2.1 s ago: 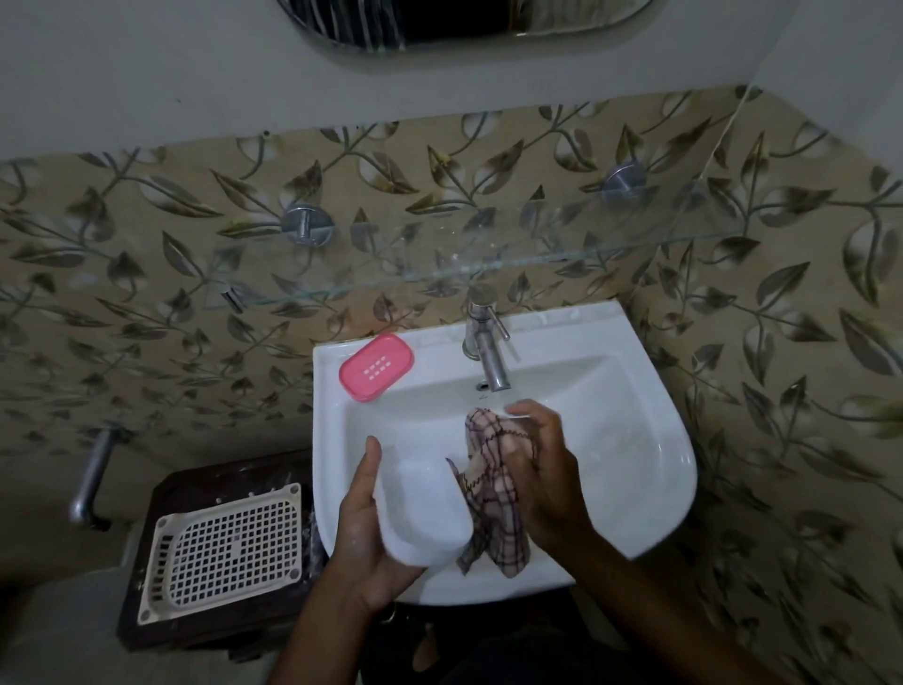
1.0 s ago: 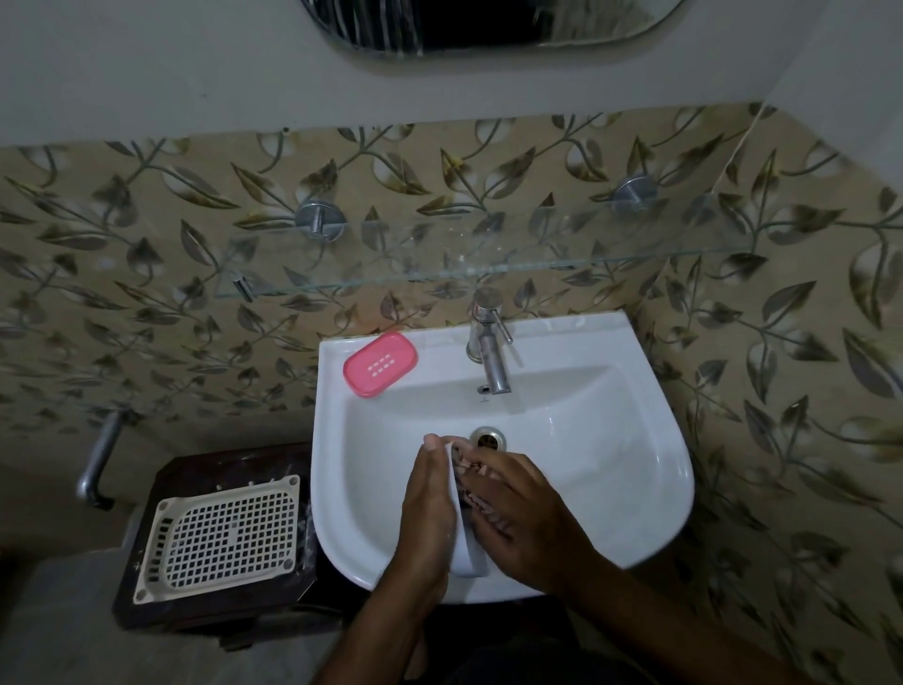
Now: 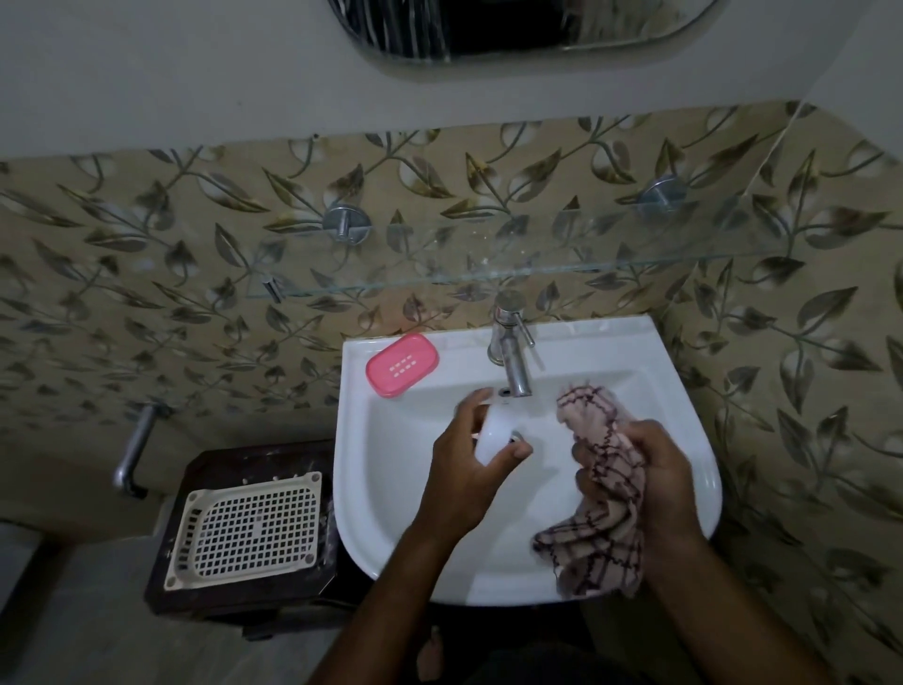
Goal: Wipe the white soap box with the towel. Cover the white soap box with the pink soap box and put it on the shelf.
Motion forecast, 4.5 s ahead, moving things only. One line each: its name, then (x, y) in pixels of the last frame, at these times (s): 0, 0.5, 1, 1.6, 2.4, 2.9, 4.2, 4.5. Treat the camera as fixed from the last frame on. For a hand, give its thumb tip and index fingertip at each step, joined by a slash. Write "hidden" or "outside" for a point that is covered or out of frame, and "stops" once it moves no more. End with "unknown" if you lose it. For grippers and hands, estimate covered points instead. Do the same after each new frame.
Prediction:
white soap box: (495, 432) (491, 482) (472, 456) (459, 466) (427, 478) (441, 509) (414, 505) (426, 498)
plaid towel: (600, 494) (541, 476) (540, 482) (497, 505) (500, 484) (620, 360) (596, 343) (596, 343)
left hand: (536, 442)/(501, 393) (492, 448)/(497, 458) (459, 417)/(432, 409) (447, 409)/(502, 426) (398, 430)/(442, 429) (404, 455)/(463, 468) (402, 457)/(446, 478) (432, 479)/(452, 470)
right hand: (601, 419)/(582, 431) (538, 437)/(507, 405) (504, 467)/(528, 438) (513, 486)/(498, 454) (492, 490)/(489, 453) (647, 301)/(654, 313) (431, 400)/(429, 373) (422, 377)/(396, 332)

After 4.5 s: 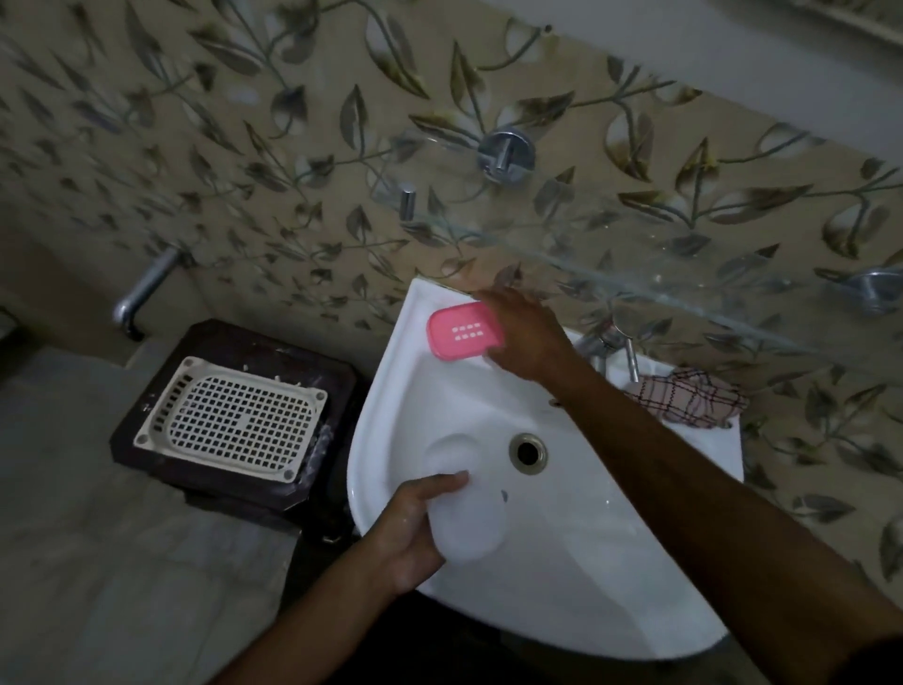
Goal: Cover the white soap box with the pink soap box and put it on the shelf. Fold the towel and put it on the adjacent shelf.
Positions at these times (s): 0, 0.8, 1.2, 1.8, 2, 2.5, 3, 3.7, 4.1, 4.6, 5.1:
white soap box: (466, 499) (471, 448) (481, 448) (496, 451) (502, 453) hidden hidden (690, 276) stops
pink soap box: (466, 331) (509, 416) (523, 452) (524, 453) (550, 458) (668, 419) (767, 242) (718, 241) stops
plaid towel: (687, 398) (687, 398) (687, 398) (687, 398) (687, 398) (687, 398) (687, 398) (687, 398) (687, 398) (687, 398) (707, 395)
left hand: (486, 487)/(500, 477) (437, 417)/(485, 412) (470, 419)/(509, 407) (495, 416)/(549, 432) (555, 464)/(521, 395) (657, 487)/(642, 336) (753, 305)/(770, 182) (705, 282)/(687, 196) (669, 284)/(652, 171) (544, 428)/(540, 382) (523, 460)/(524, 437)
right hand: (488, 354)/(480, 294) (484, 446)/(515, 391) (497, 480)/(544, 430) (487, 484)/(546, 413) (509, 513)/(567, 418) (633, 485)/(711, 365) (740, 306)/(828, 191) (716, 302)/(786, 200) (791, 327)/(830, 285) (641, 433)/(672, 412) (660, 416)/(652, 406)

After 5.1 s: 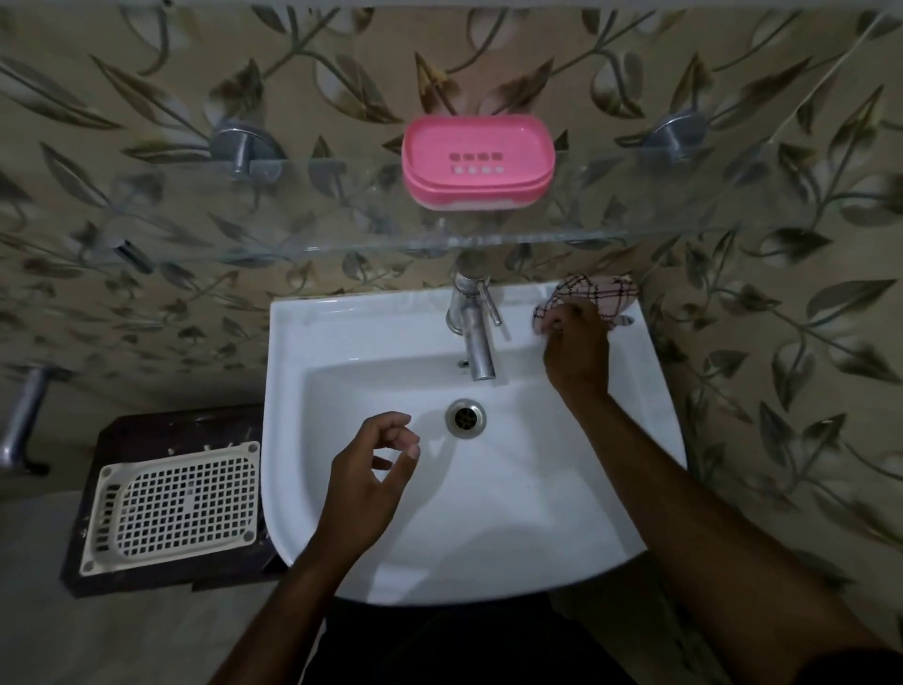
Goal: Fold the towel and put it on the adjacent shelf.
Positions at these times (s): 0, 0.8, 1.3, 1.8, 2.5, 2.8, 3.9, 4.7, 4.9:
plaid towel: (586, 301) (556, 468) (525, 509) (510, 507) (503, 452) (524, 490) (488, 486) stops
left hand: (417, 445)/(410, 422) (488, 438)/(532, 445) (491, 510)/(493, 461) (453, 513)/(467, 474) (423, 415)/(434, 394) (449, 458)/(437, 426) (429, 475)/(419, 424) (418, 475)/(421, 453) (418, 472)/(426, 460)
right hand: (557, 336)/(545, 331) (617, 477)/(579, 417) (581, 497)/(561, 490) (577, 490)/(552, 484) (577, 488)/(567, 468) (584, 477)/(574, 457) (556, 469)/(547, 454) (554, 488)/(578, 448) (560, 486)/(563, 466)

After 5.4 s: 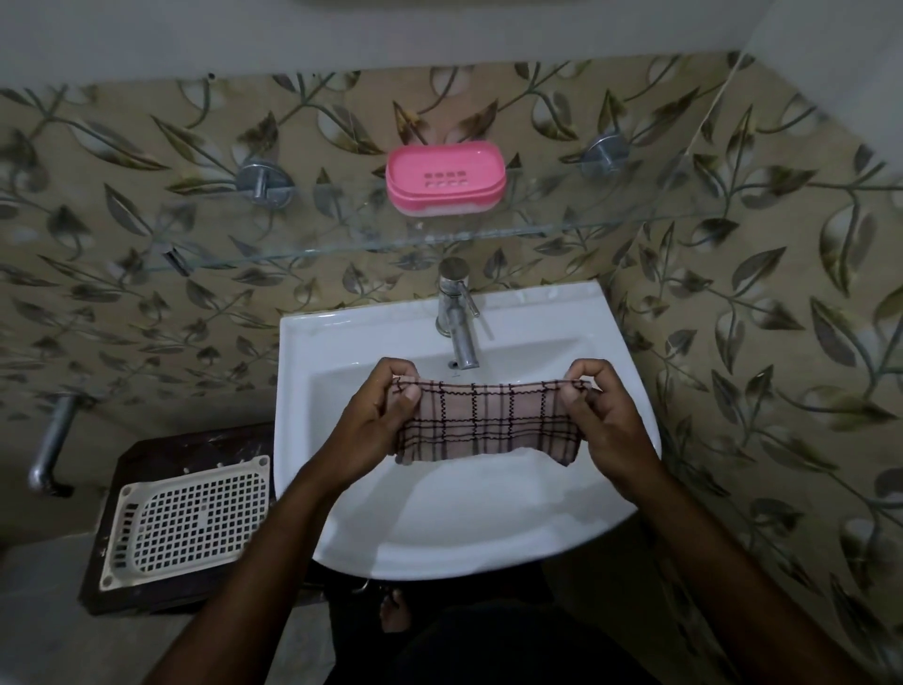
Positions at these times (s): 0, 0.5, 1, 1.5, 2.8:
plaid towel: (487, 419) (473, 450) (443, 460) (297, 468) (192, 514)
left hand: (414, 383)/(416, 386) (415, 444)/(421, 428) (375, 440)/(374, 438) (233, 496)/(217, 461) (150, 523)/(138, 505)
right hand: (564, 389)/(564, 386) (531, 450)/(529, 418) (487, 444)/(491, 421) (361, 444)/(348, 427) (239, 523)/(222, 488)

